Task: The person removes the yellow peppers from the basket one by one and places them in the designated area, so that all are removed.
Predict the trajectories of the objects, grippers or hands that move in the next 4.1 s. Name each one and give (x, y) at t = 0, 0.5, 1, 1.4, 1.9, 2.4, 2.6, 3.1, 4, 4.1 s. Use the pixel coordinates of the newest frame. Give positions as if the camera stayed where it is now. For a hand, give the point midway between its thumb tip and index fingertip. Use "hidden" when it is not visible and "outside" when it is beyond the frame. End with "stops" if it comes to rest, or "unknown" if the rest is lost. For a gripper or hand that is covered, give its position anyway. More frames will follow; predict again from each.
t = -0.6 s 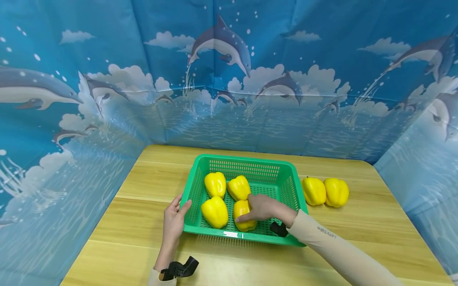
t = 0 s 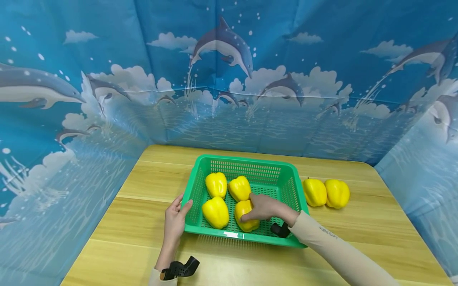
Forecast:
orange-yellow bell pepper: (247, 216) (252, 216) (256, 216) (259, 215) (262, 208) (262, 203) (261, 201) (261, 193) (266, 180) (269, 178)
right hand: (251, 213) (256, 211) (260, 210) (264, 210) (268, 202) (268, 199) (268, 197) (267, 190) (277, 174) (279, 173)

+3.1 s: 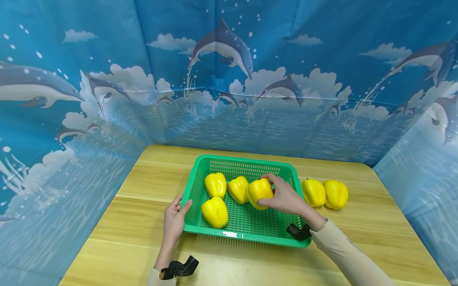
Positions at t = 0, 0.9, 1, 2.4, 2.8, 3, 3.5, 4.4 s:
orange-yellow bell pepper: (260, 194) (265, 180) (268, 179) (318, 171) (335, 173) (342, 174) (359, 178) (368, 190)
right hand: (266, 190) (276, 175) (278, 173) (330, 166) (347, 168) (353, 169) (371, 174) (378, 187)

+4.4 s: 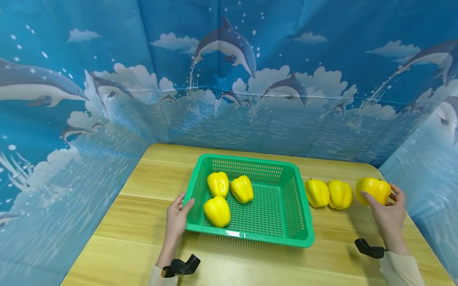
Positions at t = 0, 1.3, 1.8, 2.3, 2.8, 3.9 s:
orange-yellow bell pepper: (373, 191) (369, 200) (366, 200) (364, 201) stops
right hand: (383, 188) (380, 197) (378, 196) stops

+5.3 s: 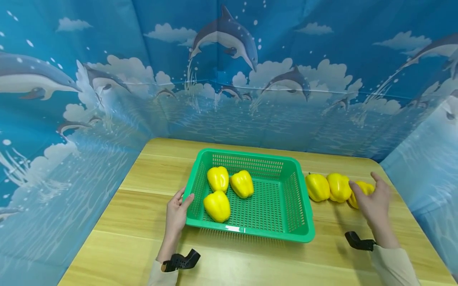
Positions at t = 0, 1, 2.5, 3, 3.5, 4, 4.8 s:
yellow bell pepper: (242, 184) (242, 184) (242, 186) (242, 187) (242, 188) (242, 186) (244, 175)
right hand: (370, 178) (274, 158) (244, 182) (245, 184) (245, 185) (245, 182) (249, 168)

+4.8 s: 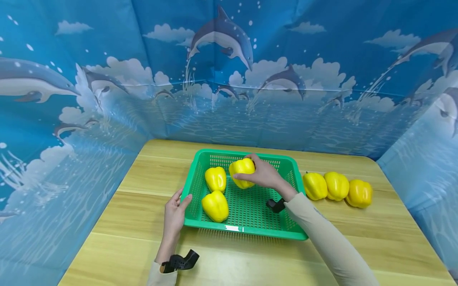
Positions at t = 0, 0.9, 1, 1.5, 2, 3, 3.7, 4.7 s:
yellow bell pepper: (243, 173) (256, 162) (260, 162) (282, 162) (309, 167) (334, 190) (324, 210) (322, 210)
right hand: (247, 167) (262, 156) (266, 155) (289, 155) (319, 162) (346, 189) (334, 204) (331, 205)

